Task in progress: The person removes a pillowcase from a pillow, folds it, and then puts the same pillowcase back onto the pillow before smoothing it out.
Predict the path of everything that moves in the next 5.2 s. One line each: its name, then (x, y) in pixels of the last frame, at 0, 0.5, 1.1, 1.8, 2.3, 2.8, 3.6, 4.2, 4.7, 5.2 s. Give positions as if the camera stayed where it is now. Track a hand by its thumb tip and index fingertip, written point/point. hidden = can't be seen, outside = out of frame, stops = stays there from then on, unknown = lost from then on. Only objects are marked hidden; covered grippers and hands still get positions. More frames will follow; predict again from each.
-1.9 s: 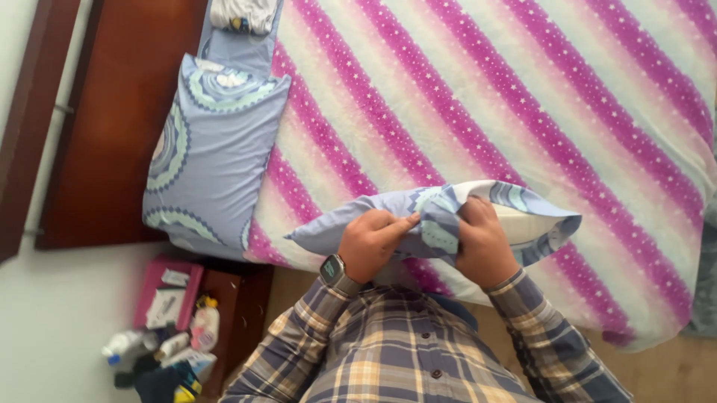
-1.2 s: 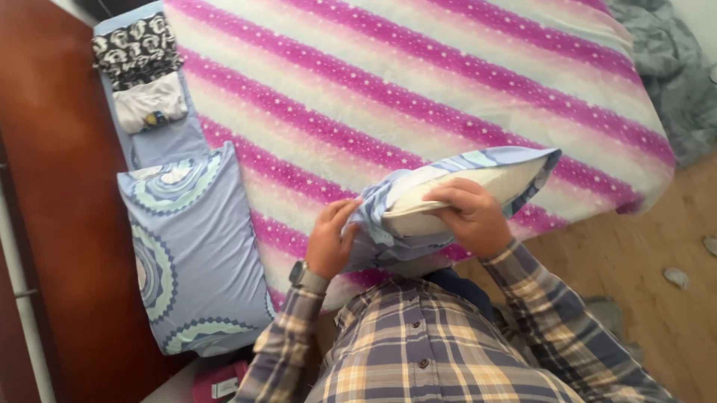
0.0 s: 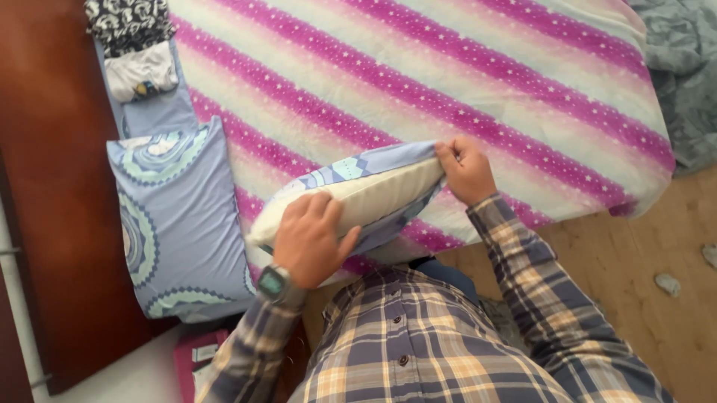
cream pillow: (358, 201) (329, 196) (345, 213) (414, 152) (487, 112) (553, 133) (465, 182) (329, 170) (299, 204) (315, 190)
blue patterned pillowcase: (370, 185) (393, 181) (393, 202) (425, 197) (406, 153) (460, 167) (444, 225) (414, 208) (399, 219) (424, 190)
left hand: (357, 227)/(337, 206) (419, 223)/(403, 173) (358, 208)/(352, 187) (367, 201)/(340, 156) (387, 192)/(388, 176) (466, 230)/(460, 208) (408, 191)/(382, 163) (405, 179)/(379, 158) (278, 194)/(250, 205) (369, 195)/(345, 169)
right hand: (436, 148)/(442, 155) (442, 193)/(445, 184) (443, 184)/(444, 180) (493, 157)/(502, 138) (409, 189)/(426, 164) (515, 179)/(536, 169) (518, 180)/(531, 142) (416, 185)/(414, 170) (419, 212)/(415, 202) (414, 194)/(424, 144)

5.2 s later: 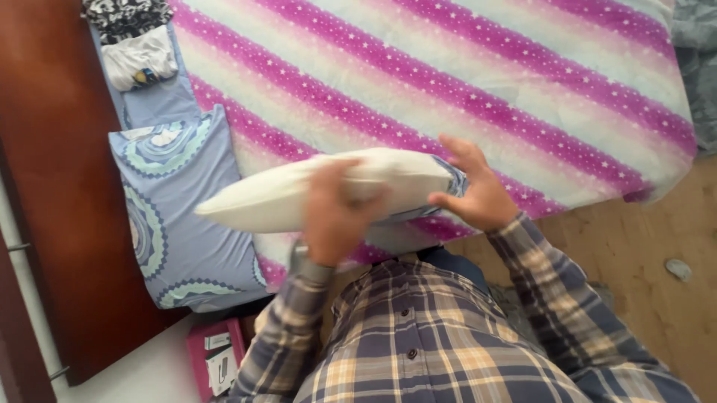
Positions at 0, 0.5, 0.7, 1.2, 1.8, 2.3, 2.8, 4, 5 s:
cream pillow: (330, 190) (478, 171) (531, 169) (566, 213) (529, 209) (465, 164) (394, 178) (248, 224) (333, 169)
blue patterned pillowcase: (443, 188) (425, 214) (400, 192) (436, 191) (433, 180) (471, 197) stops
left hand: (386, 195)/(361, 168) (411, 200)/(393, 177) (453, 219)/(455, 189) (465, 229)/(459, 212) (406, 222)/(400, 194) (432, 201)/(408, 161) (404, 213)/(360, 157) (184, 248)/(144, 253) (374, 258)/(369, 255)
right hand: (432, 192)/(442, 139) (535, 188)/(549, 160) (477, 198)/(505, 169) (663, 221)/(673, 231) (647, 187)/(668, 199) (575, 150)/(587, 128) (476, 125)/(467, 125) (487, 216)/(489, 207) (498, 209)/(506, 207)

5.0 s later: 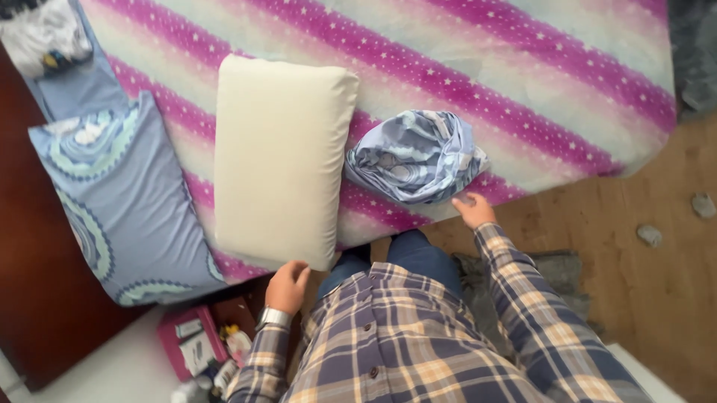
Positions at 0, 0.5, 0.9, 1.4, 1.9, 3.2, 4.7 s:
blue patterned pillowcase: (417, 157) (412, 157) (429, 193) (407, 345) outside outside outside
left hand: (309, 272)/(306, 268) (328, 307)/(322, 299) (327, 288)/(322, 281) (364, 292)/(349, 253) (414, 335)/(425, 349) outside outside
right hand: (452, 202)/(464, 197) (462, 160)/(466, 160) (465, 200)/(455, 198) (435, 392)/(446, 330) outside outside outside

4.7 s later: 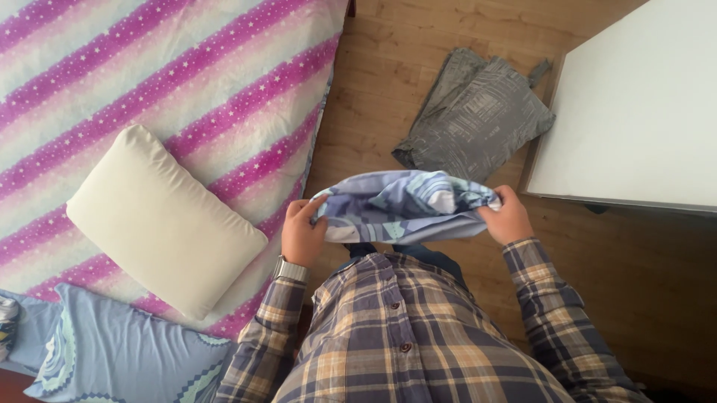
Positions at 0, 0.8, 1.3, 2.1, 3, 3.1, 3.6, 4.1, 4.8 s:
blue patterned pillowcase: (403, 208) (401, 202) (394, 210) (391, 227) (389, 191) (385, 203) (367, 135) (390, 166) (406, 211)
left hand: (322, 218)/(323, 196) (315, 210)/(308, 208) (303, 201)/(299, 196) (310, 229)/(312, 221) (308, 247)/(312, 237) (301, 227)/(301, 221) (298, 237)/(296, 230) (258, 148)/(262, 136) (306, 202)/(303, 200)
right hand: (481, 206)/(493, 194) (492, 207)/(481, 184) (491, 195)/(486, 185) (469, 239)/(488, 240) (478, 246)/(462, 240) (475, 223)/(460, 221) (482, 226)/(468, 219) (541, 116)/(533, 102) (522, 193)/(509, 192)

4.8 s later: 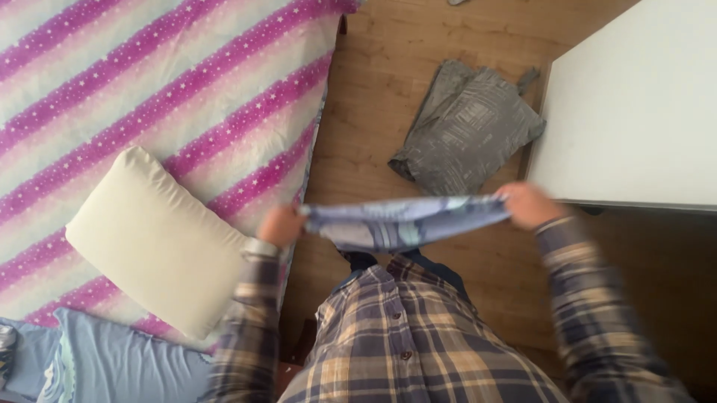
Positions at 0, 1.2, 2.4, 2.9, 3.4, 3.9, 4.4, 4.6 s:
blue patterned pillowcase: (401, 222) (410, 216) (401, 235) (405, 147) (396, 212) (290, 113) (202, 8) (223, 70)
left hand: (303, 217)/(299, 215) (357, 228)/(356, 223) (322, 253)/(318, 255) (317, 230)/(311, 226) (298, 214)/(297, 228) (81, 100)/(100, 105) outside (113, 162)/(132, 169)
right hand: (514, 200)/(501, 199) (501, 214)/(494, 211) (474, 237)/(481, 245) (491, 217)/(494, 218) (466, 161)/(469, 169) outside outside (294, 18)/(299, 27)

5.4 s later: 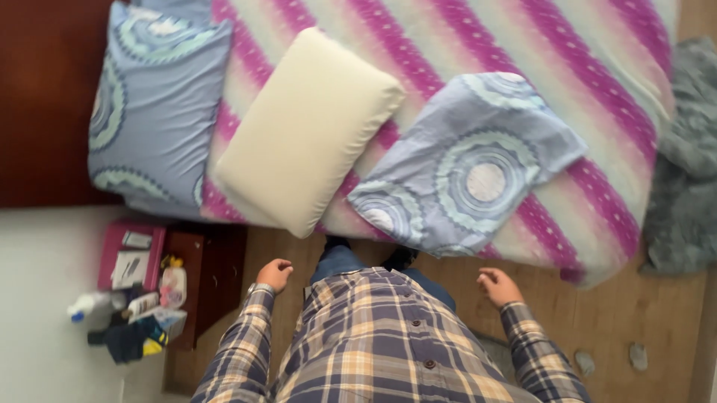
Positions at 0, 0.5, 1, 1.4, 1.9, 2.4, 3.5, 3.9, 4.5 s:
cream pillow: (308, 131) (308, 131) (308, 131) (295, 117) (271, 121) (348, 159) (361, 153) (356, 156) (354, 162)
left hand: (292, 267)/(290, 262) (239, 225)/(239, 225) (243, 181)/(233, 195) (233, 147)/(243, 147) (193, 141)/(214, 124) (256, 147)/(250, 138) (266, 121)/(267, 124) (269, 115)/(269, 121) (269, 113)/(261, 114)
right hand: (480, 275)/(478, 270) (403, 253)/(408, 247) (356, 266)/(363, 264) (354, 258)/(354, 260) (323, 163)/(313, 166) (357, 228)/(360, 236) (267, 110)/(278, 98) (343, 106)/(352, 104) (406, 115)/(417, 107)

